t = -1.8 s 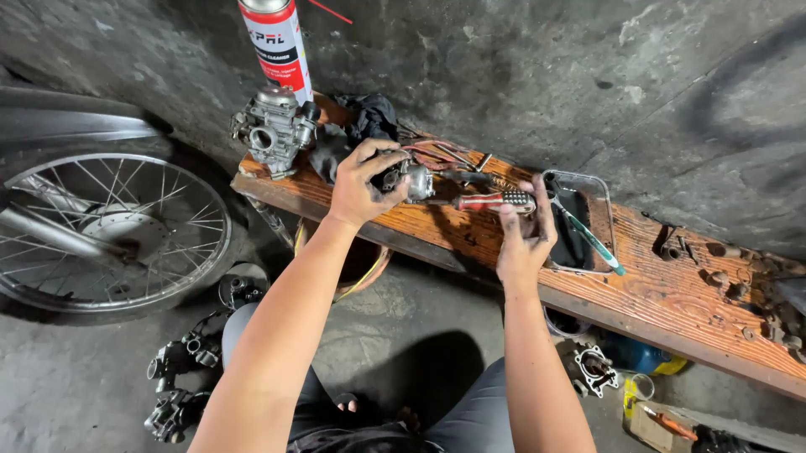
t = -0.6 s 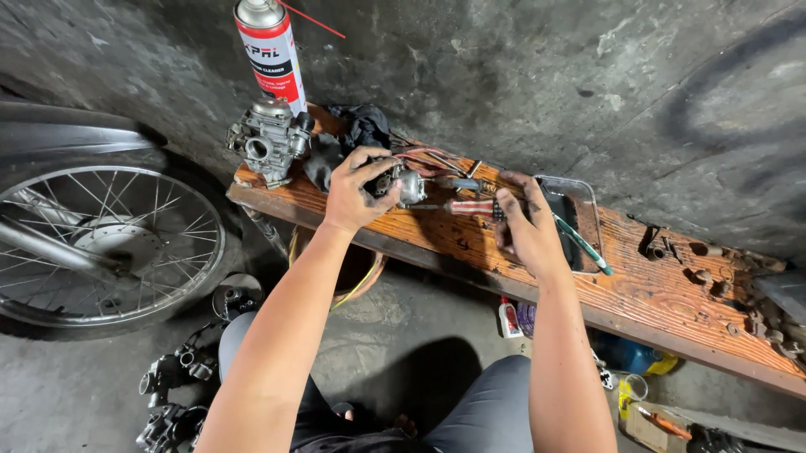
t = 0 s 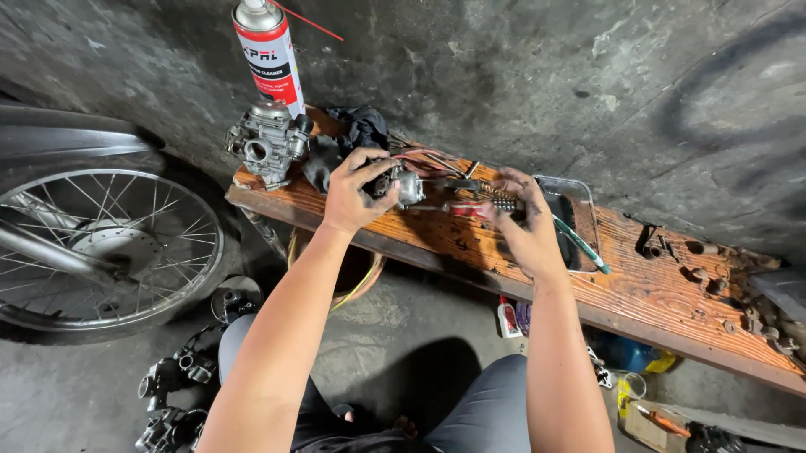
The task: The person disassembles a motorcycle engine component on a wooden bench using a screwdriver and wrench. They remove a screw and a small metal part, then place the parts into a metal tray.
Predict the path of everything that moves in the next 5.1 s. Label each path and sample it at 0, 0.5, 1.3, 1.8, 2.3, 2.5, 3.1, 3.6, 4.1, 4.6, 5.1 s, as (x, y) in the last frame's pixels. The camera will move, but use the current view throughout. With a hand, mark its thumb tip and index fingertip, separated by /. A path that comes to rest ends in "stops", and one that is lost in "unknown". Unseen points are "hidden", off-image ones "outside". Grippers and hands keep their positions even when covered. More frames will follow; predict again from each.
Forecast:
flag-patterned screwdriver: (472, 209) (474, 209) (473, 205) (476, 210) (476, 210) (475, 210) (474, 212) (475, 213) (473, 222) (473, 233) (494, 224)
silver carburetor float bowl: (409, 187) (409, 186) (408, 188) (409, 189) (408, 189) (409, 189) (409, 189) (409, 189) (415, 201) (414, 205) (409, 200)
left hand: (399, 183)/(397, 162) (398, 181)/(397, 161) (398, 182)/(396, 163) (398, 182)/(398, 162) (398, 182)/(396, 163) (399, 184)/(396, 162) (398, 183)/(398, 162) (400, 184)/(398, 163) (409, 199)/(407, 180) (429, 223)/(408, 183) (425, 214)/(406, 179)
right hand: (486, 204)/(502, 168) (504, 189)/(513, 169) (493, 209)/(515, 167) (495, 212)/(513, 167) (507, 188)/(513, 170) (490, 208)/(513, 168) (484, 212)/(513, 168) (485, 212)/(497, 184) (478, 222)/(491, 199) (480, 234)/(486, 215) (515, 222)/(519, 214)

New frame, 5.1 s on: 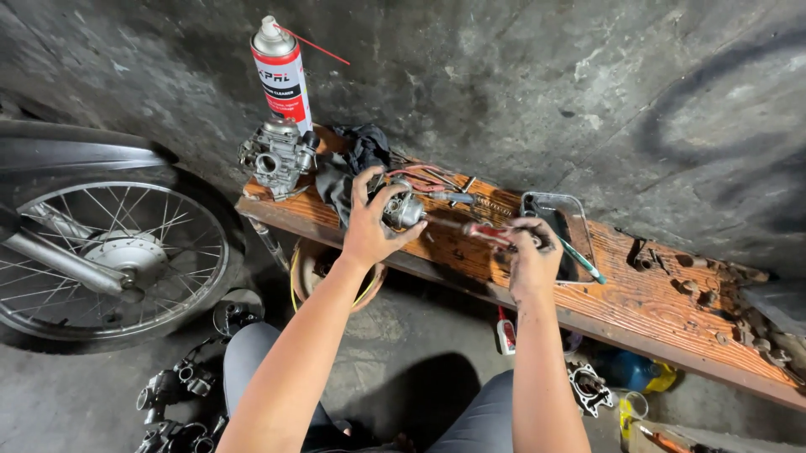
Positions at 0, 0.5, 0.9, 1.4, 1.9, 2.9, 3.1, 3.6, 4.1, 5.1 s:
flag-patterned screwdriver: (490, 234) (492, 227) (460, 304) (444, 292) (472, 259) (477, 223) (474, 222) (463, 220) (468, 223) (460, 217)
left hand: (424, 224)/(407, 192) (424, 220)/(402, 187) (421, 222)/(400, 189) (424, 226)/(405, 193) (423, 223)/(407, 192) (423, 224)/(405, 192) (422, 223)/(406, 192) (423, 223)/(404, 192) (410, 214)/(392, 186) (413, 216)/(396, 190)
right hand: (510, 232)/(513, 225) (509, 226)/(514, 222) (463, 269)/(463, 267) (441, 260)/(448, 254) (483, 229)/(487, 229) (509, 204)/(505, 219) (504, 204)/(499, 219) (486, 202)/(488, 210) (481, 212)/(480, 219) (463, 212)/(470, 210)

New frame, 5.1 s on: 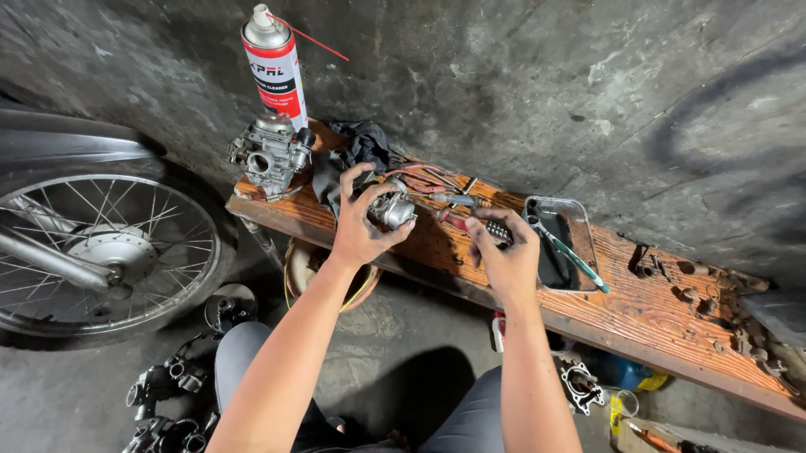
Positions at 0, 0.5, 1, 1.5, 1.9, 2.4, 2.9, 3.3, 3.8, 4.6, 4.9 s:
right hand: (467, 218)/(474, 215) (458, 234)/(469, 214) (495, 217)/(516, 198) (519, 221)/(512, 207) (509, 220)/(509, 204) (483, 236)/(512, 201) (512, 220)/(507, 206) (508, 223)/(503, 210) (484, 240)/(501, 202) (485, 229)/(507, 196) (485, 238)/(510, 194)

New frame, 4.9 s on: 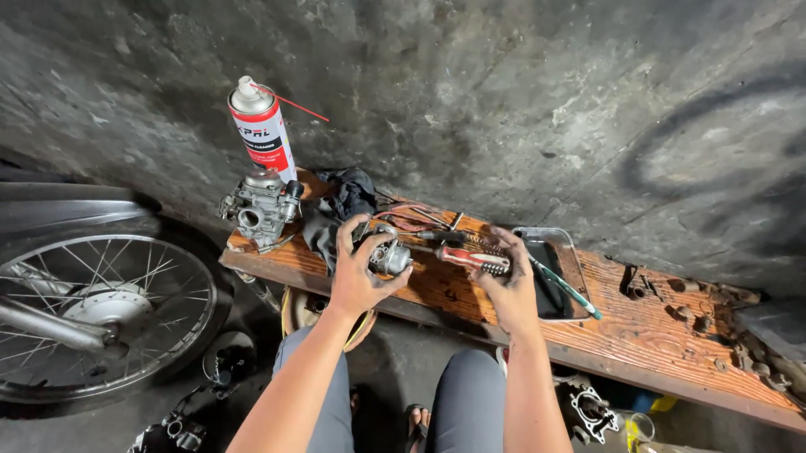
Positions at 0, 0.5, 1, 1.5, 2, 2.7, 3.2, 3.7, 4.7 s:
flag-patterned screwdriver: (465, 257) (462, 257) (464, 262) (463, 260) (462, 263) (464, 256) (459, 222) (424, 206) (430, 210)
right hand: (475, 272)/(496, 228) (491, 250)/(490, 230) (478, 260)/(498, 229) (488, 258)/(496, 233) (473, 267)/(495, 235) (476, 263)/(489, 239) (474, 225)/(477, 217) (432, 213)/(437, 203) (411, 248)/(409, 239)

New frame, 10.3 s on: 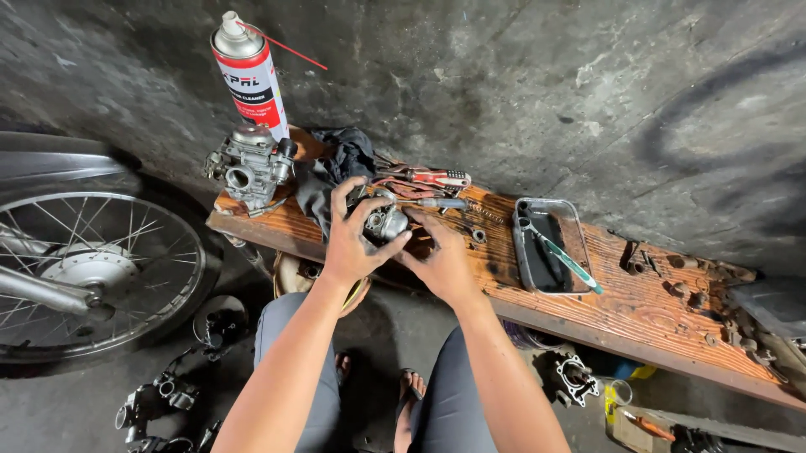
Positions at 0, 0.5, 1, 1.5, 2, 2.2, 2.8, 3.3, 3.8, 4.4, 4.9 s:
small carburetor body with orange float: (371, 216) (365, 215) (366, 214) (367, 214) (370, 215) (373, 214) (426, 211) (450, 223) (467, 237) (454, 246) (435, 243)
silver carburetor float bowl: (394, 224) (417, 230) (445, 236) (477, 222) (582, 243) (582, 248) (579, 239) (558, 231) stops
left hand: (408, 233)/(389, 204) (363, 208)/(373, 196) (365, 207)/(374, 197) (362, 205)/(375, 196) (370, 211)/(377, 200) (372, 211)/(378, 201) (426, 202)/(429, 197) (450, 211)/(452, 210) (445, 216)/(453, 217) (459, 278)/(449, 221) (439, 268)/(438, 232)
right hand: (398, 248)/(406, 213) (409, 251)/(433, 214) (428, 255)/(455, 219) (458, 240)/(483, 209) (568, 247)/(594, 236) (562, 251)/(589, 238) (553, 249)/(583, 229) (540, 238)/(554, 231) (478, 270)/(505, 239) (461, 272)/(484, 244) (462, 243)/(458, 235)

